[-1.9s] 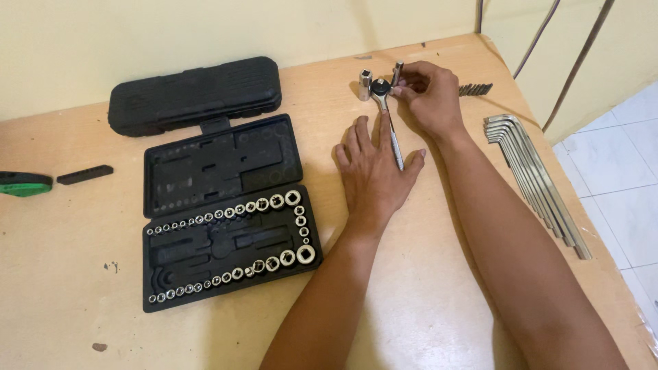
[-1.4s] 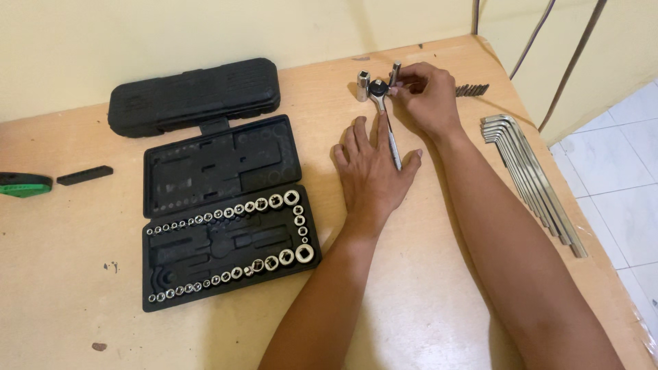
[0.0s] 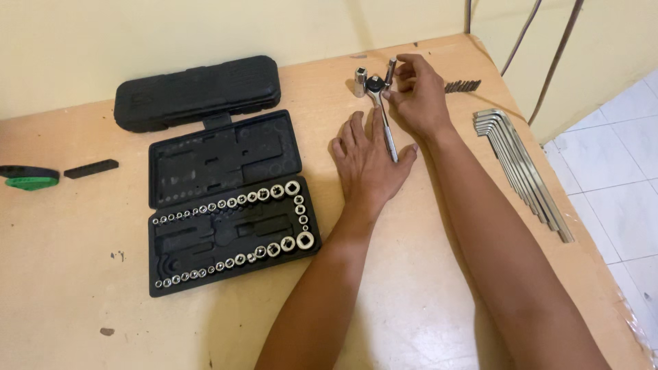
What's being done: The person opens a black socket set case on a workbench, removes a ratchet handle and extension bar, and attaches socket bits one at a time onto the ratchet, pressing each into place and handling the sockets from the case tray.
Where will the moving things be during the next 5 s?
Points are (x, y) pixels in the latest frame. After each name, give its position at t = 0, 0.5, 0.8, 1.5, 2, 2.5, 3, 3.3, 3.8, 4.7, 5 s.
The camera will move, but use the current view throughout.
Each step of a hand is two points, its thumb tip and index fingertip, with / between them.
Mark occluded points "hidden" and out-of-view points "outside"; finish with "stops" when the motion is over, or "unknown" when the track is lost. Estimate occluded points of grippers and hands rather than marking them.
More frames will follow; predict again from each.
small chrome socket: (155, 221) (155, 221) (155, 221) (155, 221) (155, 221) (155, 221) (155, 221) (155, 221) (155, 221) (152, 216) (143, 212)
left hand: (414, 151)/(374, 107) (425, 161)/(411, 119) (405, 189)/(412, 148) (254, 241)/(238, 214) (284, 247)/(272, 211) (281, 253)/(270, 216) (288, 256)/(279, 217) (288, 255)/(277, 214) (271, 245)/(240, 205) (139, 219)/(151, 215) (138, 214)/(150, 211)
right hand: (383, 95)/(398, 61) (412, 124)/(424, 86) (403, 137)/(392, 113) (276, 193)/(267, 192) (324, 191)/(321, 199) (308, 225)/(303, 213) (313, 226)/(307, 210) (313, 199)/(308, 187) (279, 177)/(280, 162) (163, 207)/(163, 201) (155, 198)/(157, 190)

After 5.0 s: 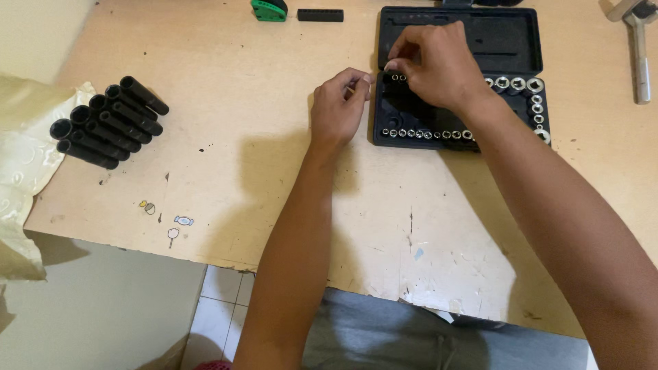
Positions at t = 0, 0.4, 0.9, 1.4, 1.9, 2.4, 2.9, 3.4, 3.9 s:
small chrome socket: (388, 73) (471, 63) (656, 91) outside (641, 34) (634, 38) (636, 38) (634, 33) (642, 17)
left hand: (368, 78)/(371, 81) (408, 88)/(411, 80) (633, 119)/(638, 84) outside/(649, 56) (625, 49)/(615, 42) (622, 51)/(610, 39) (620, 53)/(612, 46) (620, 47)/(610, 42) (620, 50)/(625, 30)
right hand: (391, 65)/(395, 59) (477, 59)/(476, 53) (654, 88)/outside outside outside outside outside outside/(656, 32) outside

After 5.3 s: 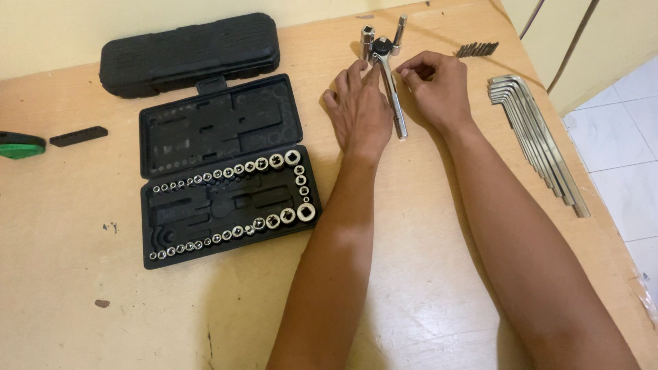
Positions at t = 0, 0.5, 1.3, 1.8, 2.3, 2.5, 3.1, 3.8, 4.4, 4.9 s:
open black socket set case: (225, 168) (225, 168) (225, 168) (225, 168) (225, 168) (214, 163) (179, 175) (177, 173) stops
small chrome socket: (156, 189) (156, 189) (156, 189) (156, 189) (156, 189) (156, 189) (156, 189) (100, 201) (87, 200) (78, 207)
left hand: (379, 102)/(373, 65) (380, 99)/(373, 66) (377, 94)/(375, 67) (354, 92)/(358, 72) (155, 168)/(146, 157) (130, 193)/(136, 190) (98, 207)/(89, 197) (97, 215)/(89, 203) (89, 211)/(80, 200) (97, 212)/(80, 208)
right hand: (406, 72)/(403, 70) (406, 73)/(403, 71) (406, 72)/(403, 70) (368, 58)/(366, 40) (304, 129)/(313, 121) (298, 131)/(304, 119) (248, 136)/(253, 120) (124, 199)/(113, 185) (109, 189)/(100, 182) (98, 196)/(100, 187)

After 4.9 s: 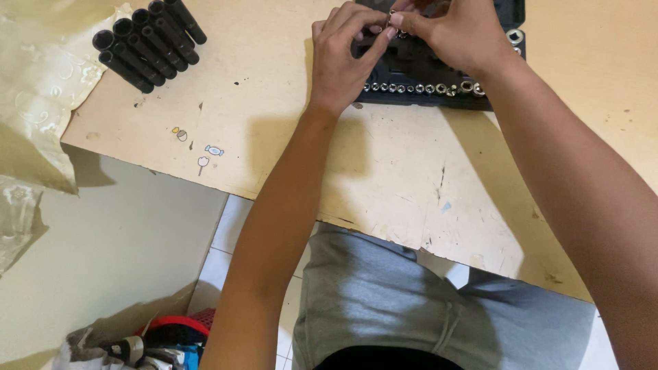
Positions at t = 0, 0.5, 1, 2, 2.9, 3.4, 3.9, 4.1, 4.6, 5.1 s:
small chrome socket: (392, 17) (536, 1) outside outside outside outside outside stops
left hand: (393, 32)/(388, 21) (532, 12)/outside outside outside outside outside outside outside outside outside
right hand: (396, 18)/(400, 10) outside outside outside outside outside outside outside outside outside

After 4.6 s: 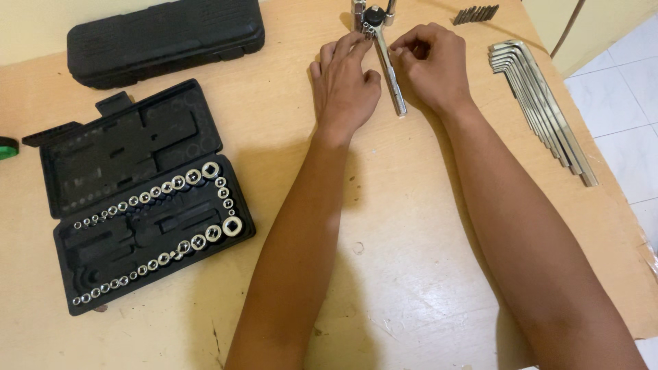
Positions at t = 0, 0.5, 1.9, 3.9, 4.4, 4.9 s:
open black socket set case: (142, 193) (142, 193) (142, 193) (120, 183) (124, 179) (124, 179)
small chrome socket: (78, 224) (78, 224) hidden (27, 226) (178, 132) (343, 70)
left hand: (369, 76)/(367, 42) (368, 75)/(368, 46) (62, 188)/(61, 172) (29, 246)/outside (177, 150)/(169, 132) (343, 82)/(337, 67)

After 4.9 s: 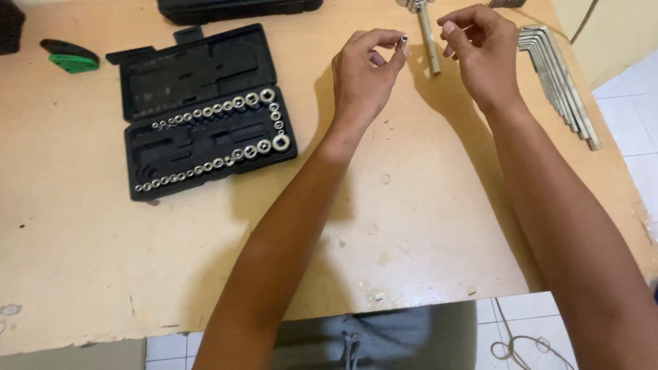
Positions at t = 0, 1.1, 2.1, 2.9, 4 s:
small chrome socket: (403, 42) (421, 27) (423, 15) (423, 11) hidden
left hand: (404, 50)/(401, 37) (409, 37)/(416, 36) (404, 42)/(420, 25) (403, 43)/(421, 22) (396, 64)/(403, 54)
right hand: (447, 26)/(443, 24) (449, 22)/(450, 24) (443, 23)/(447, 27) (444, 23)/(446, 27) (426, 22)/(430, 12)

